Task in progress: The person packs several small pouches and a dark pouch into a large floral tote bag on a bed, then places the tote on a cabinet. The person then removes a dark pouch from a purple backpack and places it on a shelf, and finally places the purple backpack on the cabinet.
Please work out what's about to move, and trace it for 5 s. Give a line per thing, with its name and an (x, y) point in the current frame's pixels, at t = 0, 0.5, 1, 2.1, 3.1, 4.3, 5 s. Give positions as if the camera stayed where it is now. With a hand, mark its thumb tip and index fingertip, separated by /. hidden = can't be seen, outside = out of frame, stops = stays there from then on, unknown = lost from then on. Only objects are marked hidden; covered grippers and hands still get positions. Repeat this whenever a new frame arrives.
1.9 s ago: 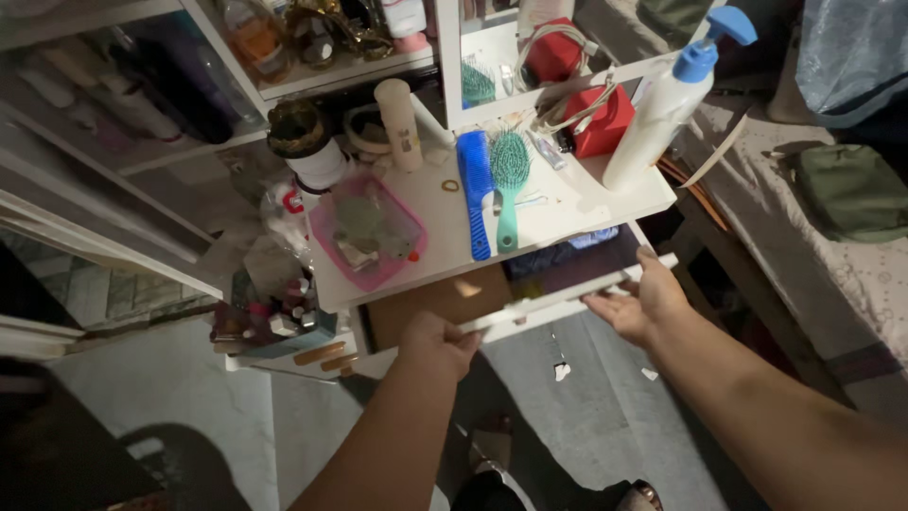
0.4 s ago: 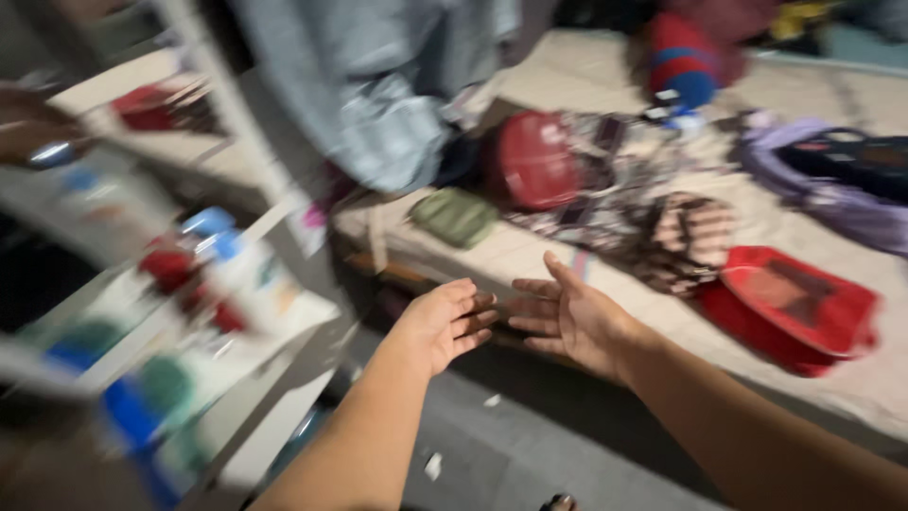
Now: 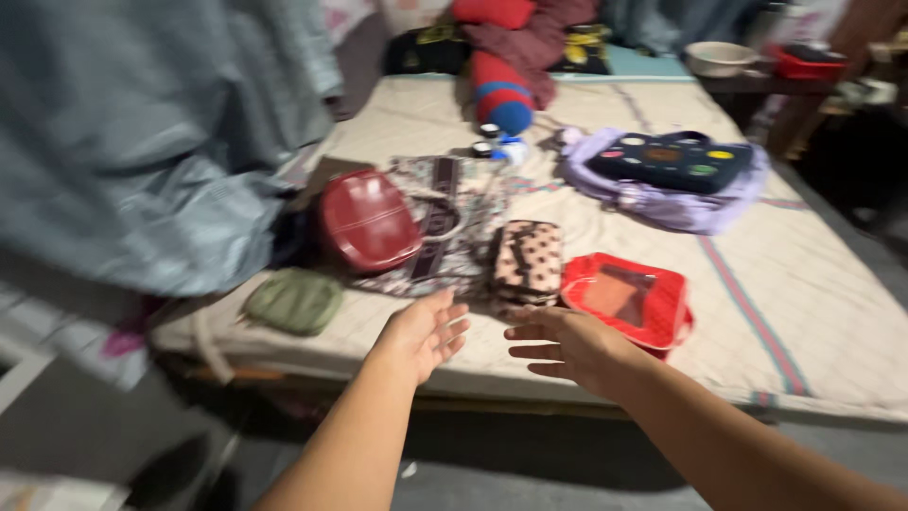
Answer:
large floral tote bag: (443, 224) (443, 224) (441, 208) (540, 142) (640, 192) (640, 161) (654, 163)
left hand: (446, 296)/(451, 300) (444, 286)/(450, 290) (434, 282)/(441, 288) (581, 123)/(582, 155) (611, 174)/(626, 161) (577, 164)/(564, 167) (527, 285)/(516, 316)
right hand: (533, 306)/(510, 318) (589, 265)/(574, 273) (548, 210)/(538, 222) (638, 119)/(616, 127) (614, 145)/(617, 171) (719, 102)/(736, 97) (741, 66)/(749, 74)

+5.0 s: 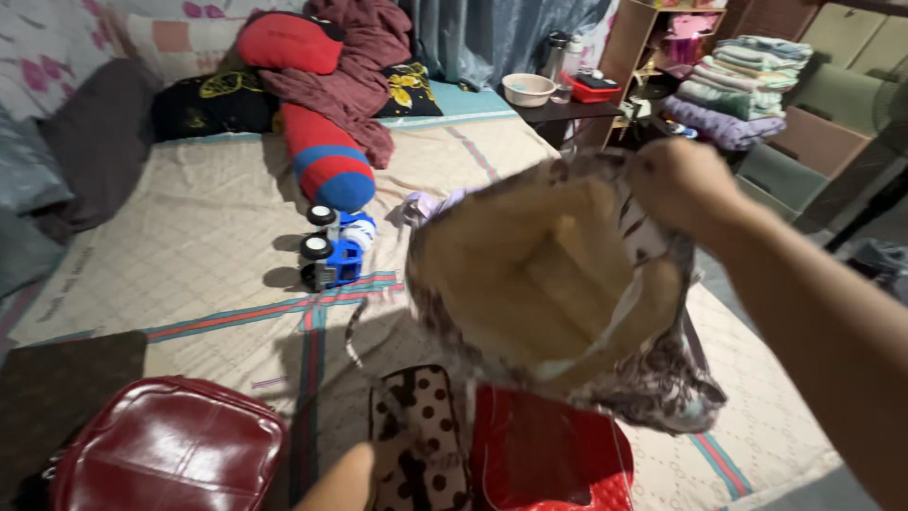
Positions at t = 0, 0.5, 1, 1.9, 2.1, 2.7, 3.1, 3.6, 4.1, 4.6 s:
large floral tote bag: (556, 284) (580, 297) (571, 292) (666, 280) (664, 285) (626, 295) (677, 321) (690, 385) (627, 315) (617, 312)
pink polka dot pouch: (418, 440) (433, 427) (342, 421) (343, 438) stops
red pouch with clear window: (550, 451) (550, 451) (550, 451) (578, 446) (543, 420) (410, 286) (503, 290) (513, 193) (419, 261) (407, 354)
left hand: (428, 422)/(423, 458) (383, 422)/(388, 424) (322, 435)/(287, 448) (521, 462)/(511, 463) (492, 413)/(483, 398) (346, 277)/(335, 253) (381, 256)/(396, 236) (374, 163)/(383, 134) (356, 223)/(369, 186) (338, 249)/(348, 224)
right hand: (634, 166)/(639, 170) (658, 187)/(668, 189) (663, 176)/(670, 184) (810, 150)/(821, 163) (802, 161)/(814, 176) (721, 191)/(732, 214) (727, 183)/(731, 200) (691, 202)/(693, 202) (684, 183)/(699, 208) (690, 181)/(707, 205)

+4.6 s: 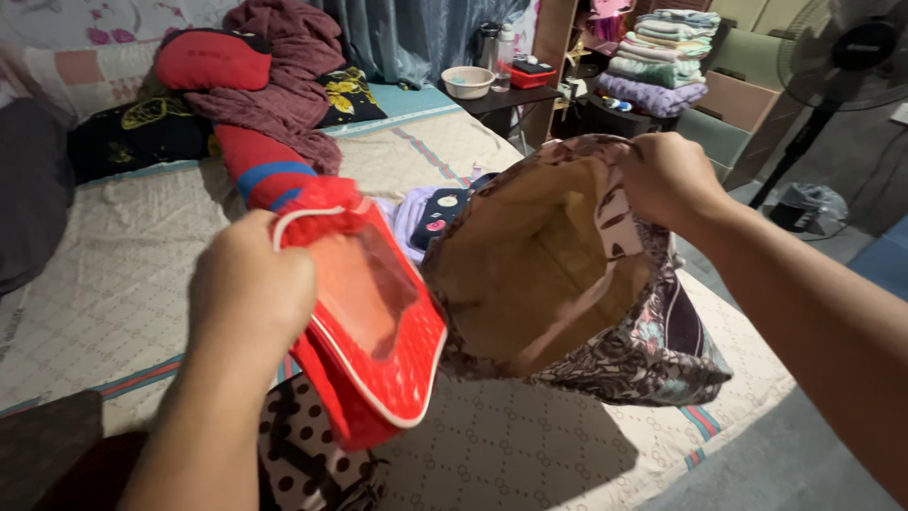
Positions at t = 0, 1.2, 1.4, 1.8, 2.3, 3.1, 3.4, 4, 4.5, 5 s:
large floral tote bag: (567, 277) (510, 322) (503, 318) (532, 344) (486, 328) (472, 374) (465, 383) (479, 392) (513, 402) (486, 378)
red pouch with clear window: (362, 312) (490, 327) (480, 337) (430, 437) stops
maroon leather pouch: (194, 456) (194, 456) (194, 456) (194, 456) (194, 456) outside outside (96, 375) (308, 362) (476, 357)
left hand: (293, 251)/(300, 227) (440, 293)/(433, 295) (437, 297)/(429, 296) (424, 370)/(416, 350) (215, 418)/(210, 424) outside (129, 484)/(31, 504) (37, 358)/(56, 359) (247, 337)/(266, 334) (439, 326)/(437, 338)
right hand: (611, 149)/(629, 169) (573, 165)/(587, 189) (559, 184)/(568, 199) (540, 198)/(553, 215) (551, 181)/(560, 195) (498, 258)/(484, 239) (472, 272)/(464, 248) (504, 284)/(490, 263) (518, 283)/(499, 262) (532, 280)/(505, 250)

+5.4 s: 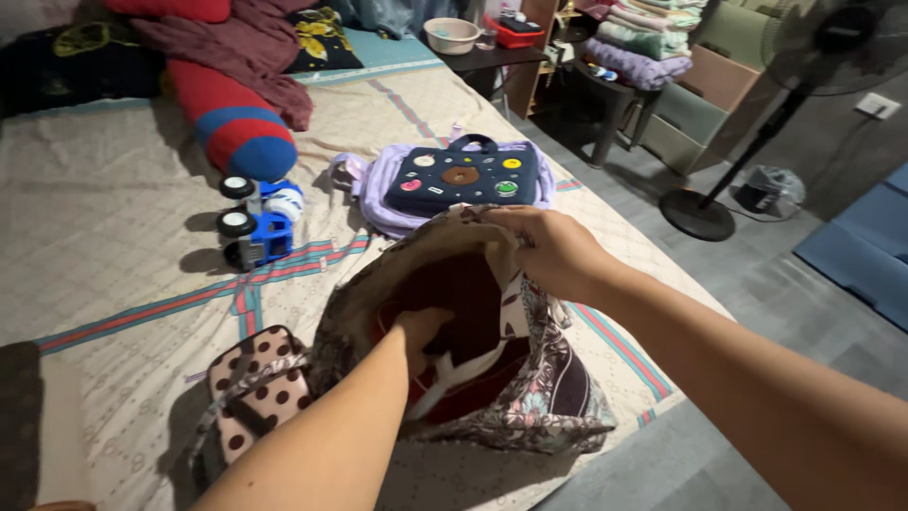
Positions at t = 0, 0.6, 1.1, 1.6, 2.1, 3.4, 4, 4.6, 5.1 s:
large floral tote bag: (461, 341) (450, 370) (428, 381) (426, 385) (457, 377) (441, 359) (426, 372) (412, 390) (421, 381)
maroon leather pouch: (454, 305) (395, 348) (395, 348) (395, 348) (395, 348) hidden hidden hidden hidden
brown monogram clutch: (17, 423) (17, 423) outside outside (262, 352) (402, 322) stops
left hand: (451, 308)/(448, 313) (164, 370)/(169, 368) outside outside (123, 319)/(146, 310) (297, 332)/(303, 328) outside outside (19, 390)/(47, 367)
right hand: (522, 250)/(485, 211) (443, 284)/(426, 235) (428, 301)/(419, 250) (440, 291)/(419, 254) (454, 282)/(433, 245) (448, 284)/(418, 237) (429, 307)/(408, 250) (429, 313)/(403, 261) (439, 308)/(412, 258)

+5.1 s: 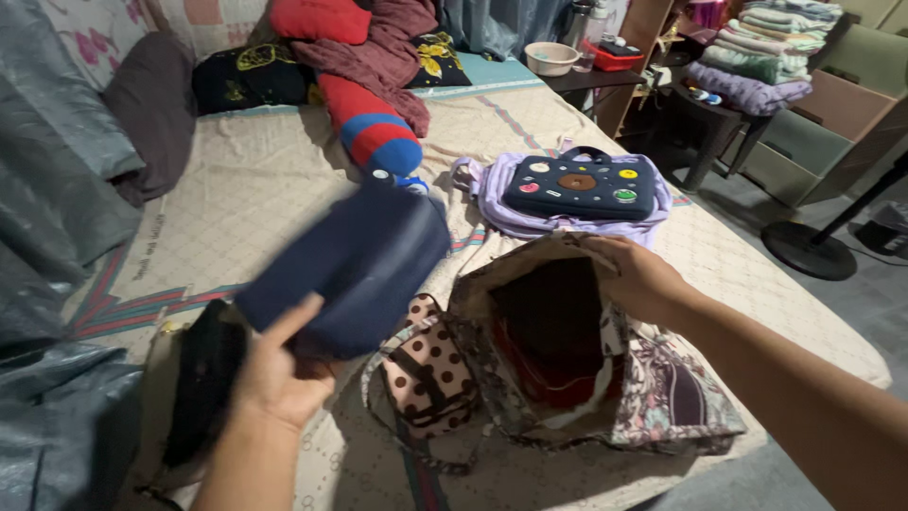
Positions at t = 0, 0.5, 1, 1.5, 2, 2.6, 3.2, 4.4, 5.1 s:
large floral tote bag: (582, 348) (590, 344) (589, 327) (591, 336) (577, 353) (574, 351) (573, 355) (550, 377) (583, 368)
navy blue pouch: (348, 270) (529, 346) (568, 304) (601, 332) (577, 360) (575, 354) (583, 371) (581, 432) hidden
black leather pouch: (206, 383) (206, 383) (206, 383) (206, 383) (206, 383) (206, 383) (206, 383) (211, 374) (513, 403)
left hand: (308, 300)/(313, 290) (474, 357)/(466, 331) (541, 319)/(521, 299) (605, 405)/(608, 395) (604, 396)/(612, 393) (591, 402)/(592, 400) (570, 353)/(569, 368) (208, 410)/(217, 413) (488, 417)/(481, 398)
right hand: (605, 285)/(579, 240) (624, 273)/(591, 232) (633, 261)/(598, 221) (636, 265)/(599, 228) (629, 323)/(583, 267) (621, 389)/(602, 330) (650, 405)/(625, 339) (651, 433)/(641, 345) (659, 421)/(661, 333)

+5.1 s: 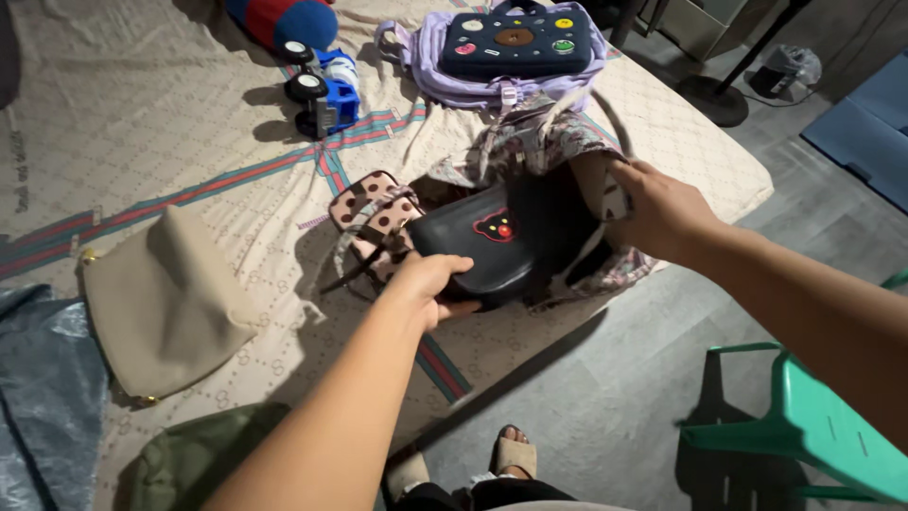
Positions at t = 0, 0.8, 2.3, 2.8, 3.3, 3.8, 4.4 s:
large floral tote bag: (546, 206) (558, 200) (553, 200) (550, 202) (527, 201) (519, 206) (535, 211)
black leather pouch: (490, 244) (546, 203) (544, 195) (547, 219) stops
beige leather pouch: (167, 302) (167, 302) (167, 302) (167, 302) (169, 292) (146, 285) (359, 248)
left hand: (467, 262)/(456, 251) (544, 224)/(542, 217) (579, 230)/(549, 204) (465, 225)/(468, 236) (185, 336)/(191, 342) (150, 306)/(149, 311) (312, 296)/(320, 283)
right hand: (612, 236)/(612, 163) (628, 233)/(611, 156) (622, 235)/(605, 156) (621, 236)/(604, 160) (620, 241)/(597, 180) (620, 246)/(596, 187) (616, 246)/(602, 176)

